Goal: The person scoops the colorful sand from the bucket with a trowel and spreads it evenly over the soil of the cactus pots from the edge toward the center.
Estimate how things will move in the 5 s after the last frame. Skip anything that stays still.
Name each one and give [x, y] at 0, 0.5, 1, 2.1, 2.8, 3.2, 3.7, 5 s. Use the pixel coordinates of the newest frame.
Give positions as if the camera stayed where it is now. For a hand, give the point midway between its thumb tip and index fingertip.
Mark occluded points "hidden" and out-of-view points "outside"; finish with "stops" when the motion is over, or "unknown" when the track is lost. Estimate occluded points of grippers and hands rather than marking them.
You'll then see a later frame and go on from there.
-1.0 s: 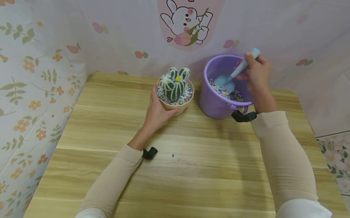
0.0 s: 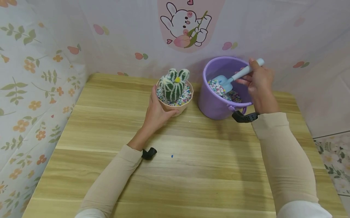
light blue trowel: [233, 78] [235, 76] [238, 73] [236, 74] [229, 82] [226, 84] [223, 91] [215, 103]
right hand: [252, 59] [259, 56] [267, 55] [268, 60] [262, 69] [259, 71] [256, 79] [245, 96]

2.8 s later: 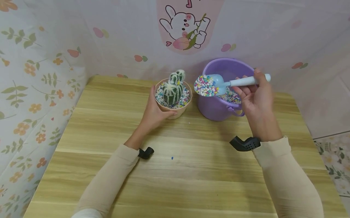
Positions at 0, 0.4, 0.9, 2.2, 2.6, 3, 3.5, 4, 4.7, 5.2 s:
light blue trowel: [229, 84] [225, 86] [222, 92] [215, 104] [211, 108] [206, 109] [204, 107] [202, 104] [203, 100] [204, 99]
right hand: [261, 70] [258, 72] [254, 80] [244, 97] [239, 102] [231, 106] [228, 103] [226, 99] [226, 92] [227, 90]

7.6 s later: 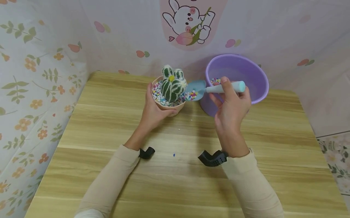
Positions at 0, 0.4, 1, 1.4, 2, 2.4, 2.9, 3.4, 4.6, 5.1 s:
light blue trowel: [209, 90] [209, 90] [207, 87] [207, 85] [228, 69] [248, 64] [250, 69] [244, 70] [231, 71] [234, 75]
right hand: [229, 79] [227, 79] [223, 76] [223, 75] [255, 52] [278, 46] [272, 49] [261, 51] [244, 54] [250, 54]

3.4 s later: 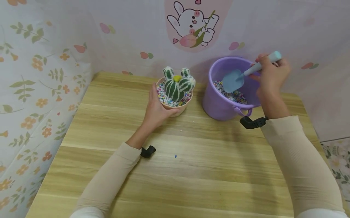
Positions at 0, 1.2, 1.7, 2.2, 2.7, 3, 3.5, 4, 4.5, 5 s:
light blue trowel: [247, 73] [234, 73] [237, 77] [240, 77] [247, 73] [248, 71] [245, 72] [232, 72] [225, 72] [222, 70]
right hand: [264, 54] [247, 56] [254, 56] [262, 57] [274, 55] [279, 54] [276, 55] [259, 54] [250, 52] [245, 50]

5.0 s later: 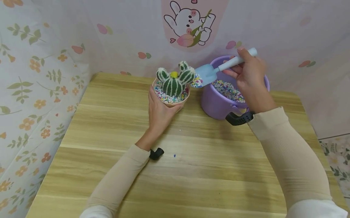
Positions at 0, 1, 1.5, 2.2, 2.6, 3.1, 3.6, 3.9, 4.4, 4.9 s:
light blue trowel: [219, 69] [215, 69] [212, 69] [211, 67] [224, 58] [249, 49] [255, 60] [247, 70] [242, 75] hidden
potted cactus: [172, 90] [172, 90] [172, 89] [172, 89] [173, 86] [175, 82] [177, 79] [179, 78] [181, 76] hidden
left hand: [169, 94] [168, 94] [168, 94] [168, 94] [169, 92] [171, 88] [174, 84] [175, 83] [178, 82] unknown
right hand: [242, 48] [233, 45] [228, 45] [227, 43] [246, 33] [278, 21] [279, 32] [268, 43] [259, 52] unknown

